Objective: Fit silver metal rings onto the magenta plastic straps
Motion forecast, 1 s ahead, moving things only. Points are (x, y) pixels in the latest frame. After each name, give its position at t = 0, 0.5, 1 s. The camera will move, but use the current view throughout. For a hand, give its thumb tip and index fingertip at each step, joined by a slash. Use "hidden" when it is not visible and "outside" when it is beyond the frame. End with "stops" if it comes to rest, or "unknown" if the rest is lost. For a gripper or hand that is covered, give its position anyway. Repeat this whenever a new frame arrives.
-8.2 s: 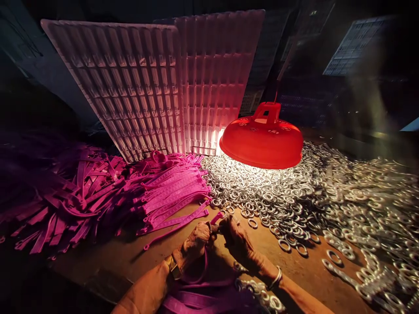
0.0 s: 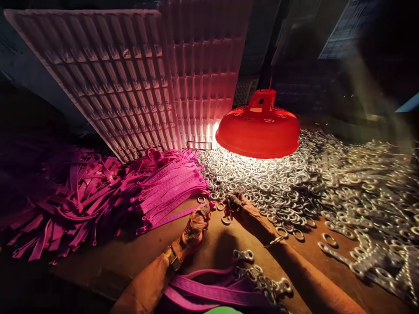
magenta plastic strap: hidden (218, 213) (158, 264)
silver metal ring: (228, 201) (224, 211) (225, 225)
right hand: (229, 199)/(228, 198) (223, 214)/(219, 210) (227, 223)/(227, 225)

